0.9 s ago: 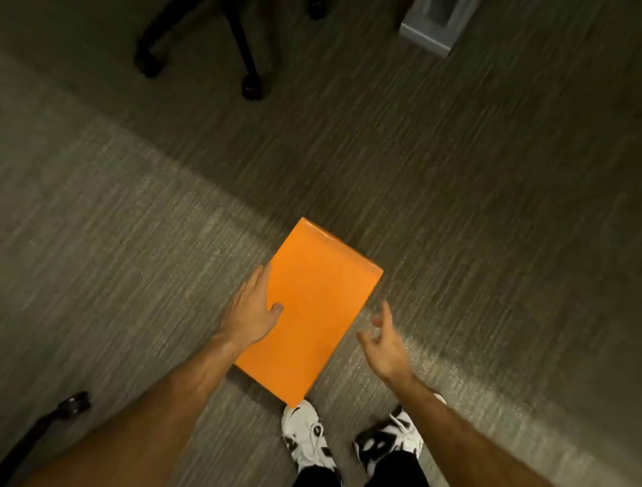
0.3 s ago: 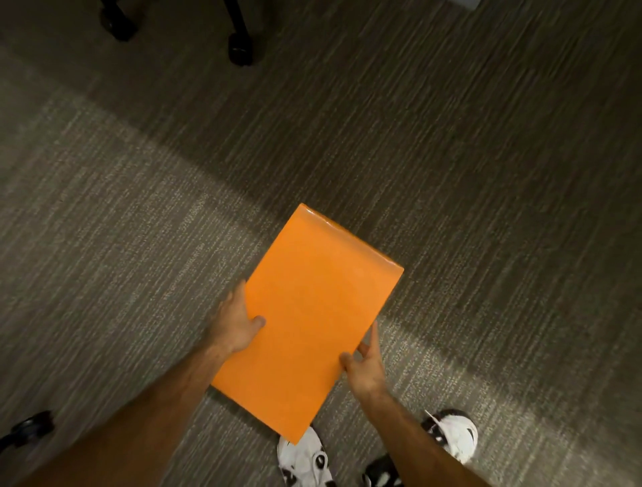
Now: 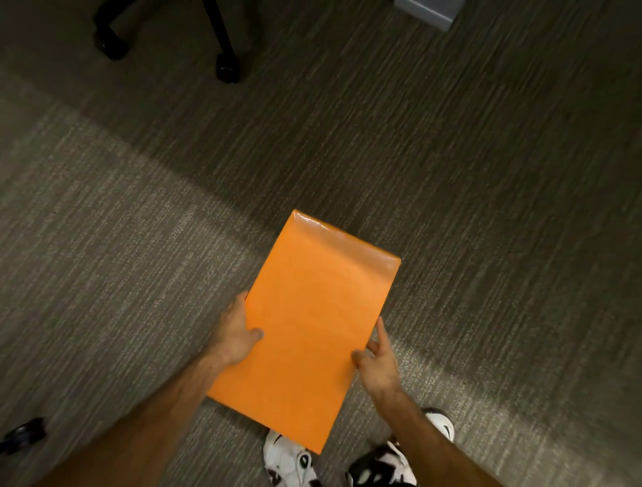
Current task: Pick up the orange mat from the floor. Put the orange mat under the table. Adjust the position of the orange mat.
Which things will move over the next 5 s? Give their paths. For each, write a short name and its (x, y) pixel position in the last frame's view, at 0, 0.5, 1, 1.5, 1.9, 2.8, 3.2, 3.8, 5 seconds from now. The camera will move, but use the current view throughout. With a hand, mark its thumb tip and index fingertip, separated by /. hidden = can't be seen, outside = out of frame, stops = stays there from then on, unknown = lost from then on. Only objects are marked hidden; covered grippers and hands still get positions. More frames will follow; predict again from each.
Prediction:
orange box-shaped mat: (307, 326) (454, 215) (528, 108) (511, 90) (497, 102) (508, 81) (522, 56) (538, 28) (536, 34)
left hand: (265, 329)/(249, 291) (385, 233)/(350, 178) (473, 105)/(453, 60) (475, 82)/(468, 45) (462, 105)/(462, 70) (463, 147)/(469, 106) (482, 114)/(489, 74) (504, 71)/(503, 38) (495, 71)/(481, 25)
right hand: (360, 354)/(384, 320) (548, 250)/(565, 205) (602, 143)/(615, 112) (548, 121)/(569, 99) (518, 123)/(546, 102) (478, 146)/(507, 123) (495, 115)/(522, 91) (514, 80)/(541, 53) (519, 86)/(571, 66)

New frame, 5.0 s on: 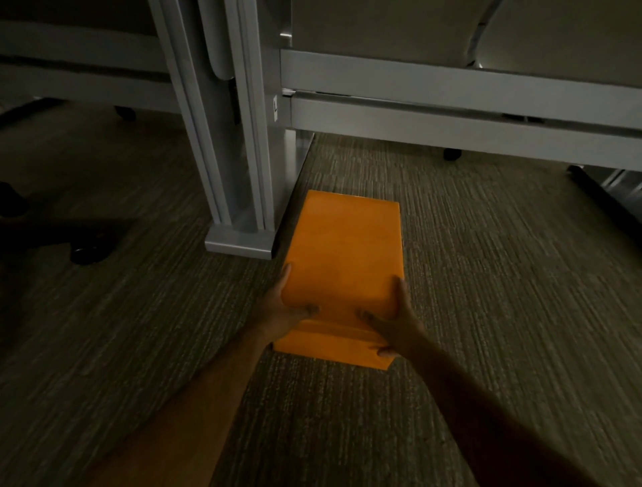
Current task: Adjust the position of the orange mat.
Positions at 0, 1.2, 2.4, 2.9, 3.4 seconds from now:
orange box-shaped mat: (345, 261) (343, 256) (314, 240) stops
left hand: (322, 307)/(288, 261) (316, 299)/(281, 258) (292, 298)/(294, 263) (294, 295)/(291, 271) (282, 294)/(289, 282)
right hand: (359, 313)/(400, 275) (364, 302)/(397, 283) (332, 320)/(358, 258) (332, 308)/(342, 273) (348, 317)/(343, 284)

